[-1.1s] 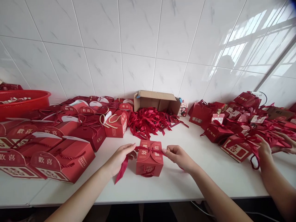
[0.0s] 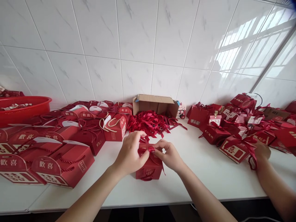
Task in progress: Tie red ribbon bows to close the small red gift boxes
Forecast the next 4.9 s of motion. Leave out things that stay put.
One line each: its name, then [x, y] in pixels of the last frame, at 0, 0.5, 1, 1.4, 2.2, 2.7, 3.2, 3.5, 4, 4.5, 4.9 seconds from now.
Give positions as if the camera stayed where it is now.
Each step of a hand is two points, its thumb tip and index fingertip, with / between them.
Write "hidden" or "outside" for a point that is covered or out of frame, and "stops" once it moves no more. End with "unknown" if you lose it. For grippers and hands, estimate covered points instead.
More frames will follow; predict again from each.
small red gift box: [149, 164] [149, 164] [149, 164] [150, 165] [149, 164] [148, 167] [147, 167] [147, 169] [147, 171] [147, 173] [149, 176]
red satin ribbon: [149, 148] [147, 147] [151, 144] [149, 146] [149, 147] [148, 146] [148, 148] [148, 149] [149, 151] [153, 156] [154, 161]
left hand: [145, 148]/[145, 138] [143, 149]/[135, 157] [157, 130]/[161, 133] [147, 147]/[144, 149] [147, 148]/[144, 152] [148, 149]/[145, 149] [146, 150]/[148, 151] [147, 153]/[145, 157] [145, 155]/[146, 157] [149, 154]/[148, 157] [149, 157]/[151, 158]
right hand: [152, 149]/[151, 153] [150, 146]/[149, 151] [148, 149]/[153, 157] [149, 144]/[155, 154] [150, 150]/[149, 152] [149, 144]/[156, 157] [148, 146]/[156, 159] [148, 150]/[153, 160] [149, 150]/[153, 162] [158, 155]/[156, 153] [156, 162]/[155, 150]

